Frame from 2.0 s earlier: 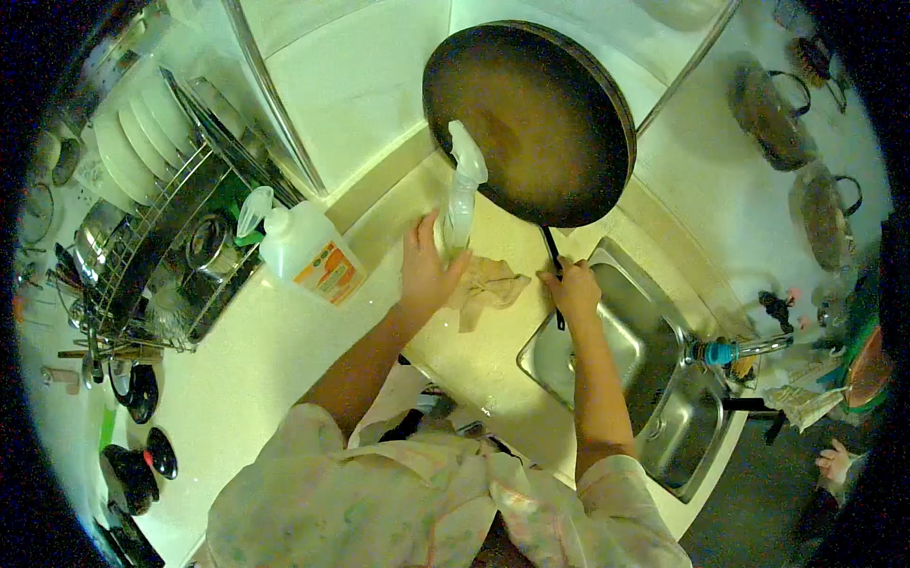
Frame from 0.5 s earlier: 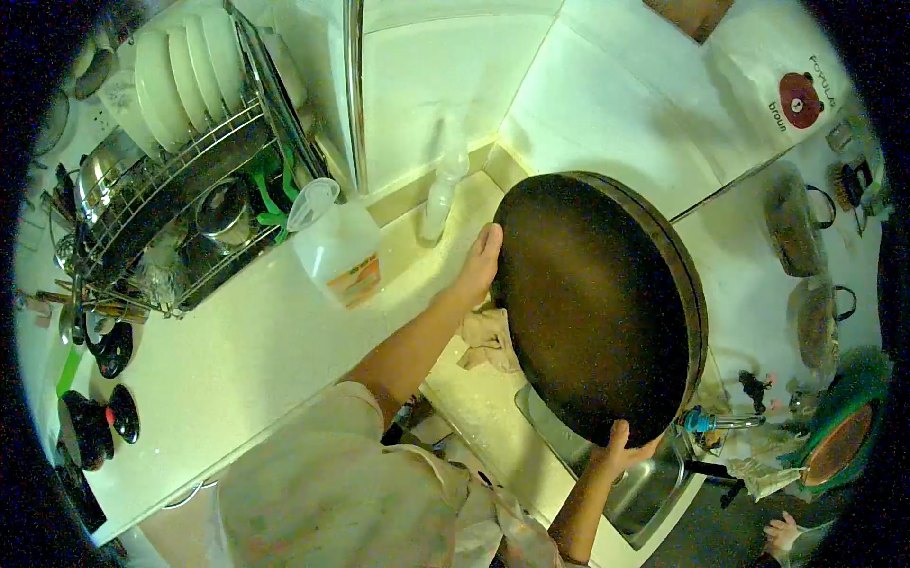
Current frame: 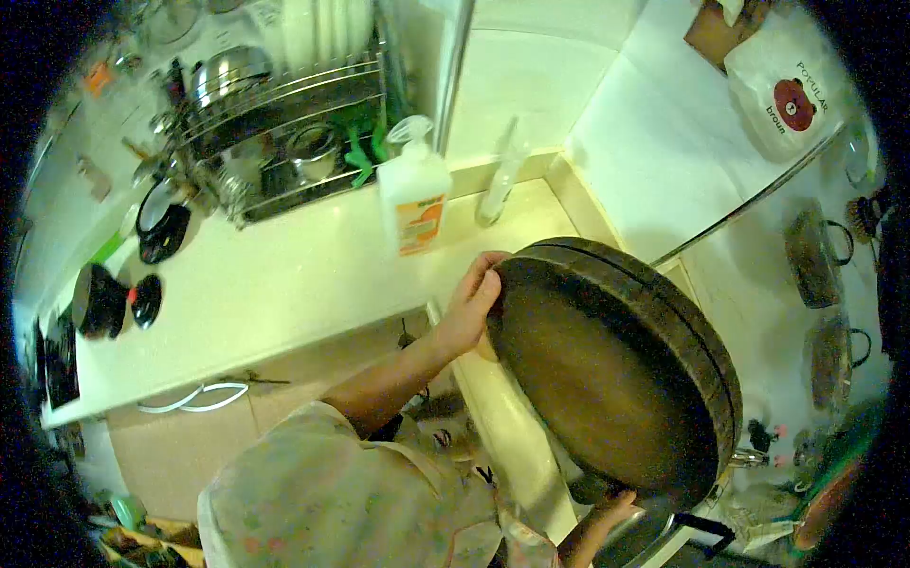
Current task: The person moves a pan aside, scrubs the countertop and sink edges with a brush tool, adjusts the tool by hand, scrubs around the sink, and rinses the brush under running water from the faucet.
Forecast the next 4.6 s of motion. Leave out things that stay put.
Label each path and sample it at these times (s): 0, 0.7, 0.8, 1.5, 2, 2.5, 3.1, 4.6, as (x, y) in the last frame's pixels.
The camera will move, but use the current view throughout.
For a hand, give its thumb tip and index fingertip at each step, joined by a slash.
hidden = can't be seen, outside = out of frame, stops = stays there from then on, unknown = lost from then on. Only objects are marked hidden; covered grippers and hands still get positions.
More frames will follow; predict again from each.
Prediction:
large round dark pan: (611, 372) (338, 294) (277, 286) (159, 307) (189, 329) (212, 330) (208, 316) (213, 306)
left hand: (497, 271)/(510, 260) (189, 316)/(211, 279) (168, 316)/(187, 282) (117, 375)/(135, 361) (152, 384)/(163, 384) (168, 384)/(178, 379) (167, 383)/(177, 374) (190, 296)/(171, 284)
right hand: (626, 481)/(653, 485) (498, 351)/(532, 315) (417, 335)/(457, 280) (219, 280)/(233, 258) (229, 270)/(252, 267) (249, 264)/(283, 260) (217, 250)/(251, 254) (568, 320)/(590, 301)

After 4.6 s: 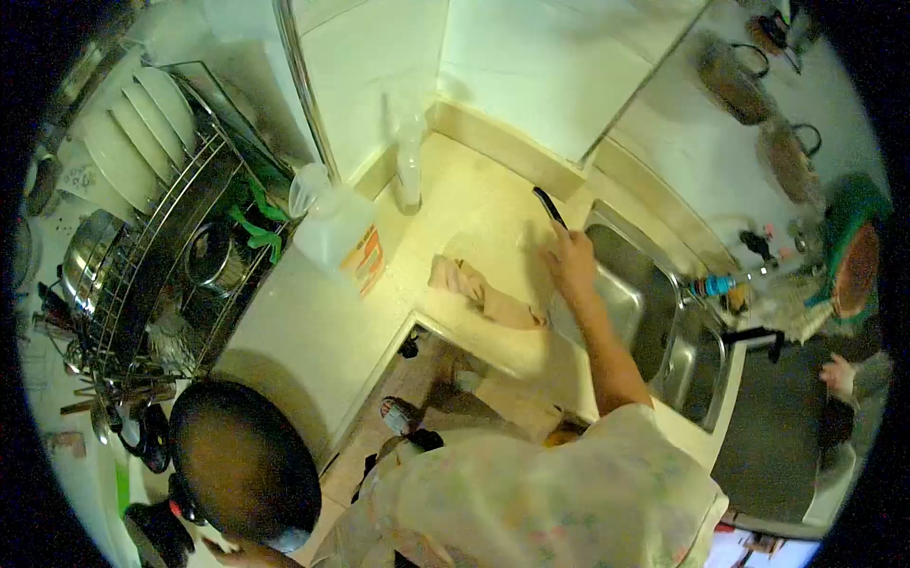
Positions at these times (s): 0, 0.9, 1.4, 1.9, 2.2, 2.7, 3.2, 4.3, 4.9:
translucent spray bottle with green label: (409, 160) (409, 160) (387, 174) (344, 246) (344, 246) (320, 302) (317, 316) (320, 319) (311, 333)
white pump bottle with orange label: (338, 234) (338, 234) (329, 241) (262, 279) stops
thin black cleaning brush: (556, 220) (438, 159) (409, 158) (395, 194) (441, 217) (431, 171) (390, 207) (511, 234) (525, 190)
left hand: (222, 474)/(199, 477) (331, 365)/(305, 335) (363, 272)/(309, 250) (298, 305)/(245, 299) (364, 349)/(332, 321) (357, 330)/(338, 321) (352, 346)/(346, 347) (351, 345)/(344, 338) (342, 351)/(334, 342)
right hand: (545, 250)/(554, 222) (434, 174)/(427, 168) (403, 173)/(397, 172) (397, 225)/(391, 215) (457, 224)/(441, 207) (446, 176)/(427, 170) (410, 193)/(411, 186) (532, 247)/(520, 236) (544, 208)/(536, 193)

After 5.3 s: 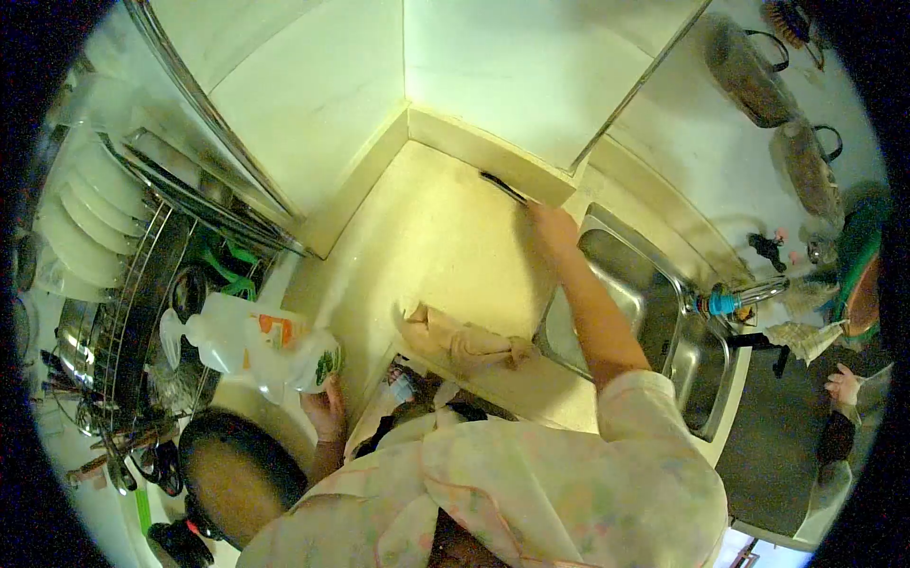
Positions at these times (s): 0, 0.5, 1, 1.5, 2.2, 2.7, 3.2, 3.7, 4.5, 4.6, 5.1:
translucent spray bottle with green label: (296, 365) (302, 360) (308, 356) (311, 358) (307, 359) (312, 356) (287, 362) (321, 292) (438, 340) (419, 330) (343, 336)
thin black cleaning brush: (522, 200) (455, 176) (371, 246) (390, 195) (352, 293) (370, 277) (444, 226) (473, 227) stops
left hand: (329, 377)/(321, 367) (335, 378)/(327, 371) (338, 378)/(332, 373) (339, 379)/(327, 372) (336, 378)/(321, 367) (340, 381)/(326, 369) (352, 346)/(341, 348) (320, 359)/(322, 376) (434, 374)/(399, 352) (417, 369)/(385, 346) (365, 379)/(337, 362)
right hand: (536, 212)/(533, 202) (465, 184)/(458, 181) (374, 243)/(367, 231) (382, 194)/(379, 200) (358, 286)/(351, 280) (374, 278)/(369, 262) (446, 254)/(455, 249) (683, 366)/(682, 362) (412, 303)/(444, 231) (399, 283)/(421, 231) (338, 279)/(343, 273)

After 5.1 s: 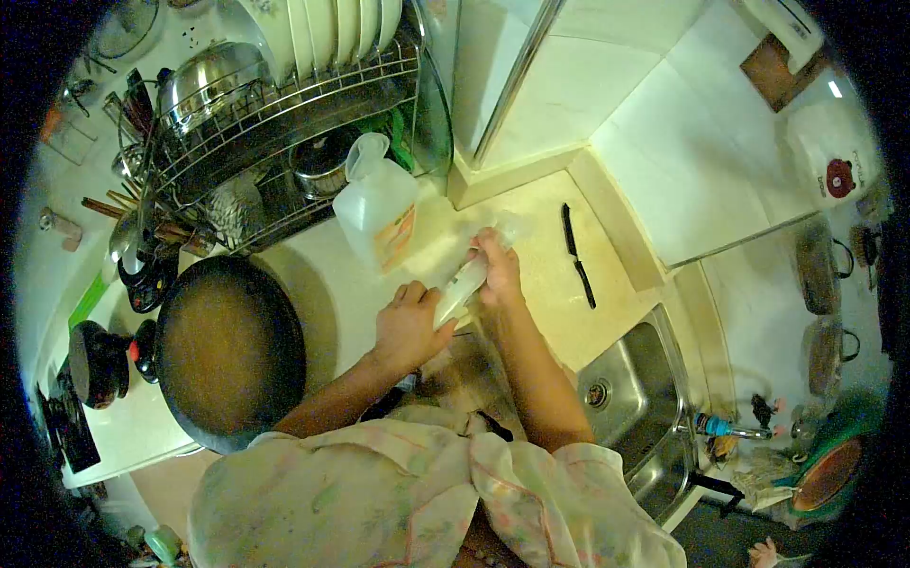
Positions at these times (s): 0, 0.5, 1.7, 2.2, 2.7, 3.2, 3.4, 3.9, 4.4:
translucent spray bottle with green label: (471, 275) (513, 251) (426, 317) (311, 285) (310, 294) stops
thin black cleaning brush: (574, 256) (574, 256) (583, 256) (556, 234) (527, 192) (465, 236) (534, 187) (477, 225) (486, 221)
left hand: (450, 323)/(434, 294) (489, 297)/(476, 269) (398, 345)/(389, 313) (333, 321)/(313, 304) (363, 355)/(355, 342) (421, 306)/(421, 299) (420, 308)/(419, 302) (431, 302)/(430, 296) (436, 297)/(434, 291)
right hand: (482, 231)/(480, 230) (525, 209)/(525, 214) (581, 280)/(589, 262) (553, 245)/(561, 227) (517, 206)/(521, 203) (475, 234)/(481, 227) (520, 191)/(520, 184) (471, 235)/(481, 222) (490, 219)/(496, 212)

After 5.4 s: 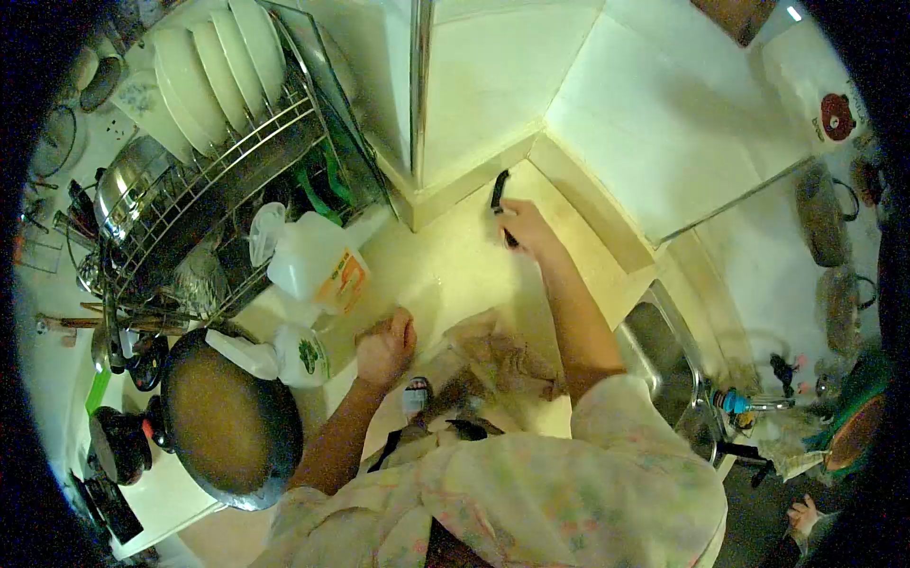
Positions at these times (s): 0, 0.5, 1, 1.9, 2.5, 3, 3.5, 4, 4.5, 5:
thin black cleaning brush: (498, 209) (426, 253) (474, 210) (464, 223) (494, 205) (500, 187) (476, 245) (428, 262) (425, 253) (433, 253)
right hand: (500, 221)/(502, 203) (428, 258)/(433, 243) (469, 218)/(478, 201) (497, 223)/(474, 216) (525, 204)/(511, 200) (520, 188)/(508, 188) (504, 257)/(485, 240) (438, 286)/(437, 268) (429, 276)/(434, 267) (447, 277)/(440, 250)

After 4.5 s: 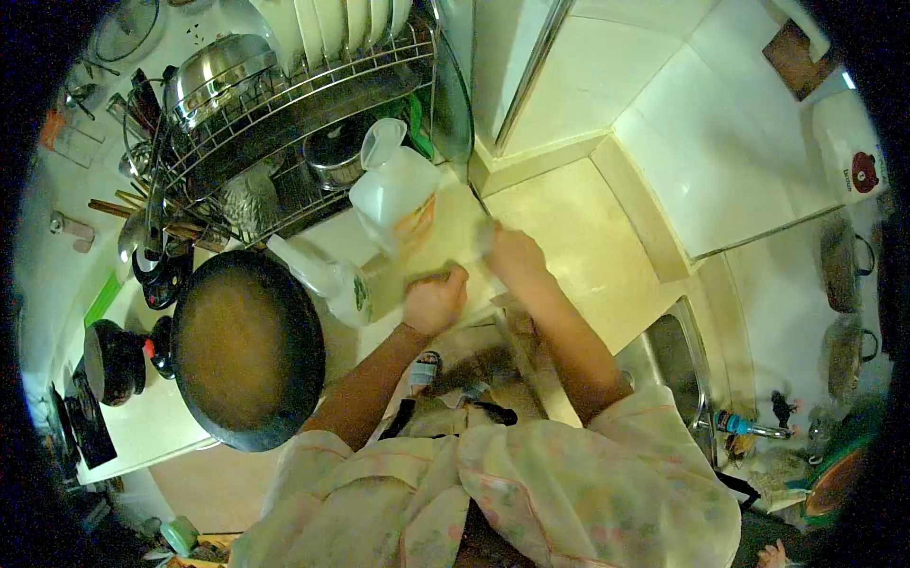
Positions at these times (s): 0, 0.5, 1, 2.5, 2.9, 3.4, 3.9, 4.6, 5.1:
thin black cleaning brush: (491, 219) (496, 221) (522, 221) (523, 229) (553, 181) (555, 191) (566, 182) (540, 188) (545, 188)
right hand: (491, 241)/(495, 234) (506, 246)/(503, 220) (542, 242)/(526, 225) (523, 241)/(526, 217) (549, 179)/(550, 176) (550, 192)/(553, 182) (558, 189)/(559, 185) (534, 187)/(531, 191) (535, 187)/(534, 186)

